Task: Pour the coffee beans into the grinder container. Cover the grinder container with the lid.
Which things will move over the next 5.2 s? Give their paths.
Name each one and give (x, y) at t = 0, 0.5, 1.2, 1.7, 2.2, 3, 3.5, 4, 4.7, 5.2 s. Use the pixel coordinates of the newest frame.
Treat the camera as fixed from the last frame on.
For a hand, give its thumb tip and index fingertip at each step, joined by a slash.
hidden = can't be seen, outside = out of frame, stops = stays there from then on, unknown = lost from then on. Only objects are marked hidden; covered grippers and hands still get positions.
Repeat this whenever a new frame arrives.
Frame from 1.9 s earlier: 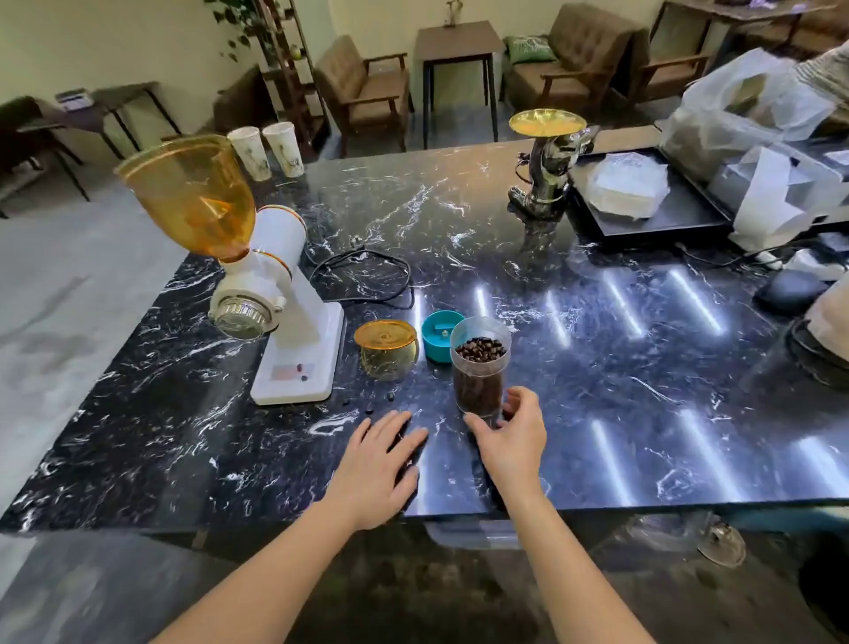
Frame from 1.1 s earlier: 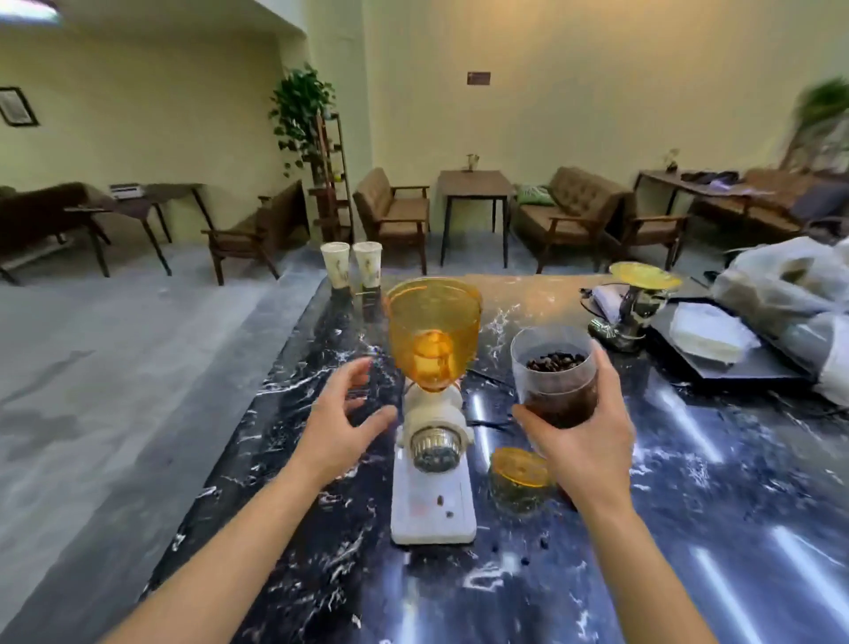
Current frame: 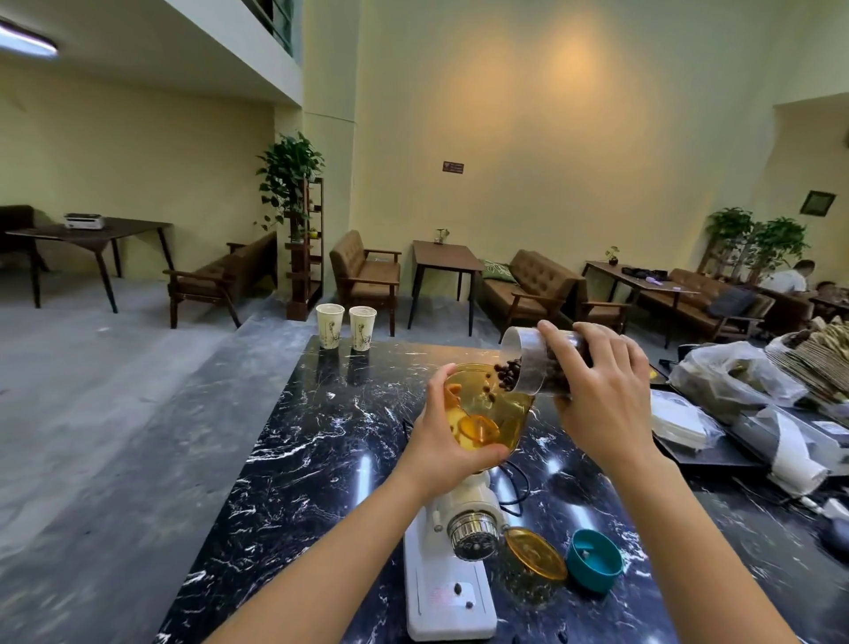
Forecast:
clear plastic cup of coffee beans: (541, 361) (541, 361) (538, 361) (547, 363) (690, 623) (712, 624) stops
amber grinder lid: (535, 554) (535, 554) (535, 554) (535, 554) (535, 554) (536, 561) (551, 486) (485, 386) (478, 386) (484, 384)
left hand: (512, 451)/(461, 363) (515, 452)/(460, 362) (511, 450)/(459, 360) (506, 449)/(454, 361) (503, 450)/(447, 374) (501, 454)/(458, 395) (505, 456)/(460, 393) (509, 455)/(449, 361) (506, 449)/(446, 372) (464, 474)/(453, 453)
right hand: (565, 394)/(550, 323) (570, 383)/(546, 322) (563, 389)/(540, 323) (530, 402)/(563, 324) (640, 628)/(707, 596) (538, 570)/(561, 582) (581, 480)/(578, 482) (504, 410)/(509, 409) (475, 405)/(466, 336) (672, 553)/(660, 533)

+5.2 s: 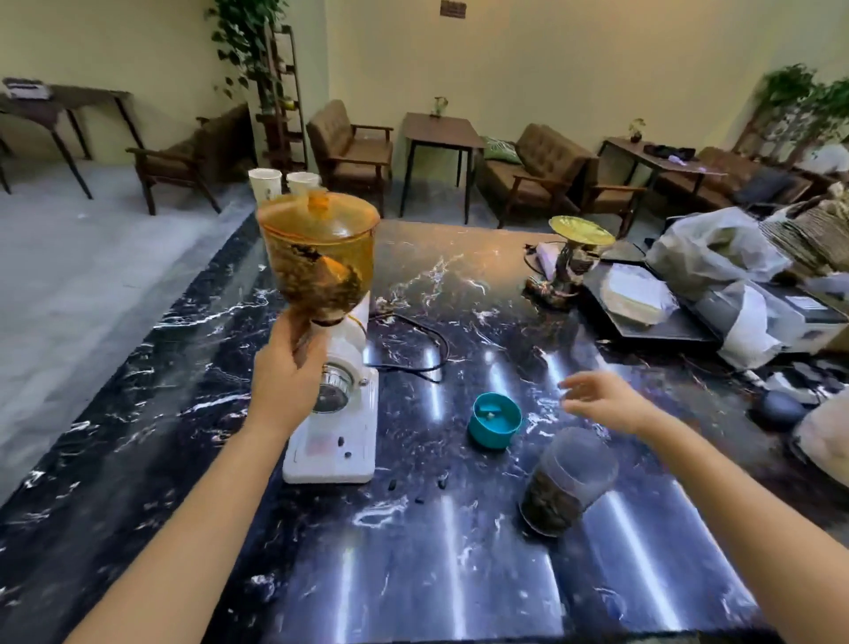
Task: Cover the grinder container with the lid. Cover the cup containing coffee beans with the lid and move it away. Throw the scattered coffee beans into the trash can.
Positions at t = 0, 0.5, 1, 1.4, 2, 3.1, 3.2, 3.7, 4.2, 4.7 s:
clear plastic cup of coffee beans: (566, 483) (566, 483) (579, 467) (604, 470) (542, 439) (586, 418) (630, 439) (770, 397) (761, 371) hidden
teal cup lid: (495, 420) (499, 419) (639, 448) (642, 439) (556, 400) (587, 382) (632, 391) (767, 367) (758, 341) hidden
left hand: (321, 328)/(314, 307) (383, 470)/(353, 447) (605, 510)/(559, 454) (611, 510)/(577, 451) (564, 483)/(513, 429) (615, 461)/(570, 402) (641, 479)/(618, 410) (677, 429)/(648, 393) (675, 425)/(650, 391) (509, 530)/(517, 520)
right hand: (566, 413)/(562, 396) (502, 445)/(495, 402) (641, 481)/(624, 412) (640, 414)/(613, 412) (534, 368)/(509, 350) (573, 420)/(568, 392) (611, 422)/(609, 407) (744, 379)/(766, 370) (731, 354)/(768, 345) (542, 485)/(530, 471)

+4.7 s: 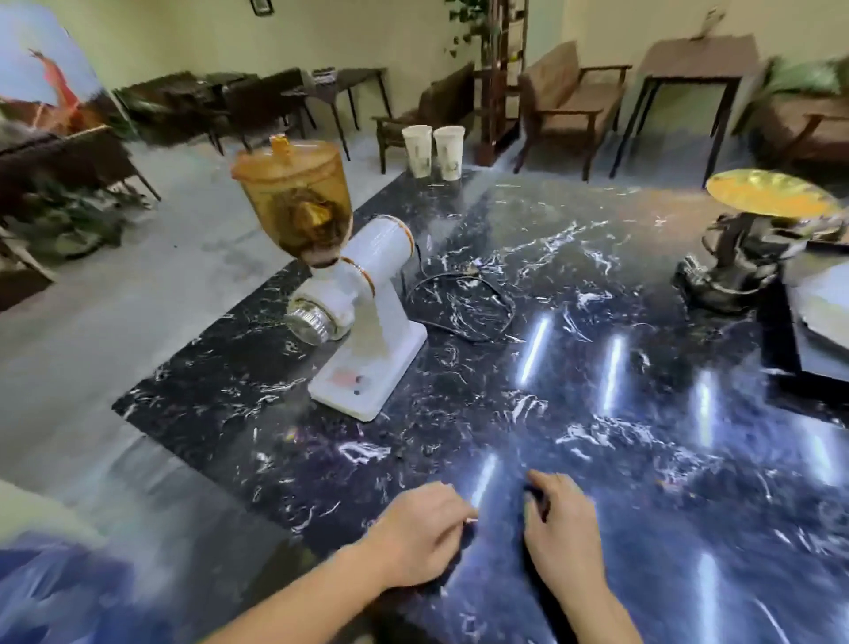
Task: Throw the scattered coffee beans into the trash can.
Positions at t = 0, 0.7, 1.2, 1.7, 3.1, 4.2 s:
left hand: (452, 523)/(469, 519) (377, 419)/(370, 426) (321, 371)/(333, 371) (359, 376)/(373, 370) (102, 435)/(100, 442) (222, 401)/(224, 405)
right hand: (530, 504)/(525, 482) (422, 444)/(410, 449) (391, 443)/(394, 452) (406, 424)/(399, 440) (130, 466)/(119, 459) (241, 414)/(241, 424)

